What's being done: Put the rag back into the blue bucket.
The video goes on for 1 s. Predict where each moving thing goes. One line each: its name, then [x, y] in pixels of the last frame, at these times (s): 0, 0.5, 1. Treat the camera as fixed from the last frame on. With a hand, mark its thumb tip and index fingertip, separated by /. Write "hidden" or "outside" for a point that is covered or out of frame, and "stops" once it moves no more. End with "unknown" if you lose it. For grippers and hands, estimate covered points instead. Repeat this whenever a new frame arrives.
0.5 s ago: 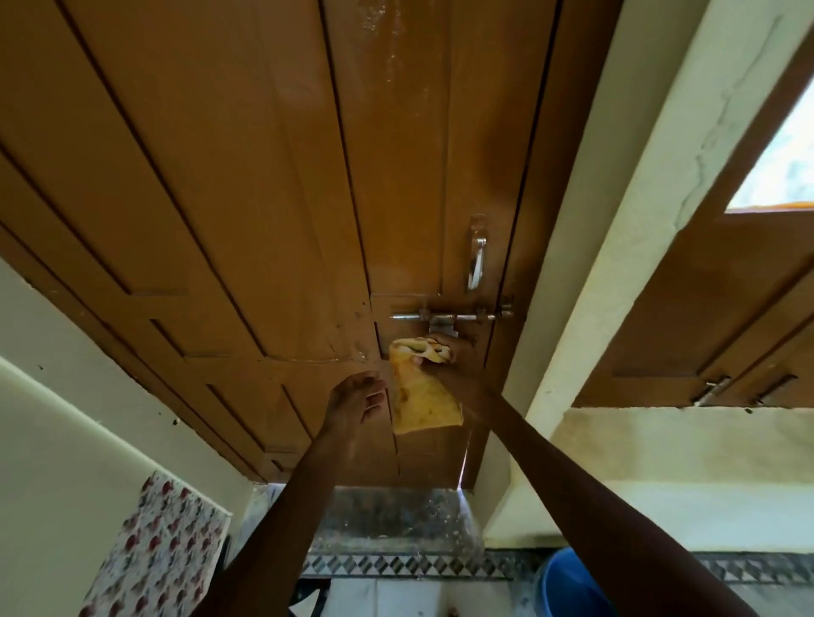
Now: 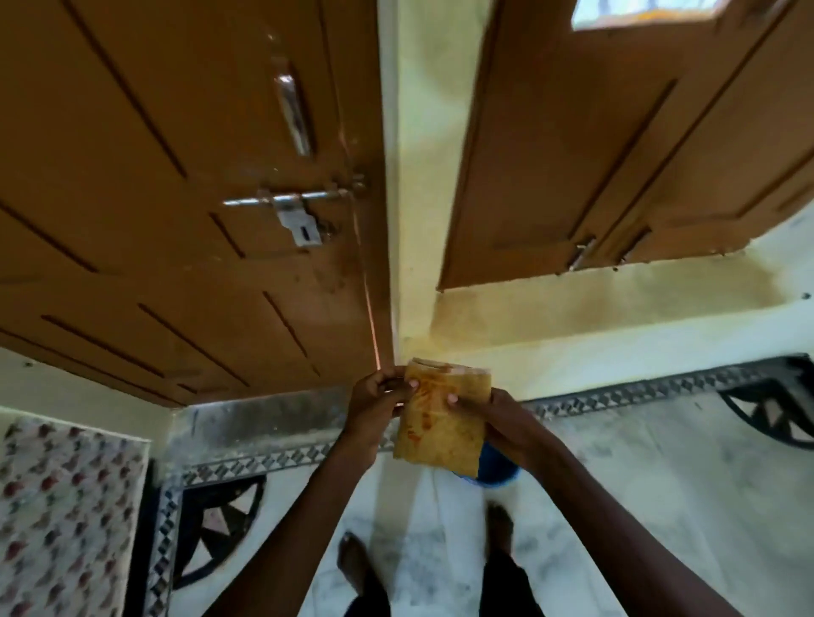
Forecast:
yellow rag: [443, 417] [506, 453] [473, 450]
left hand: [415, 386]/[413, 375] [490, 435]/[479, 435] [449, 446]/[450, 441]
right hand: [450, 397]/[442, 388] [510, 450]/[510, 442] [479, 450]/[479, 443]

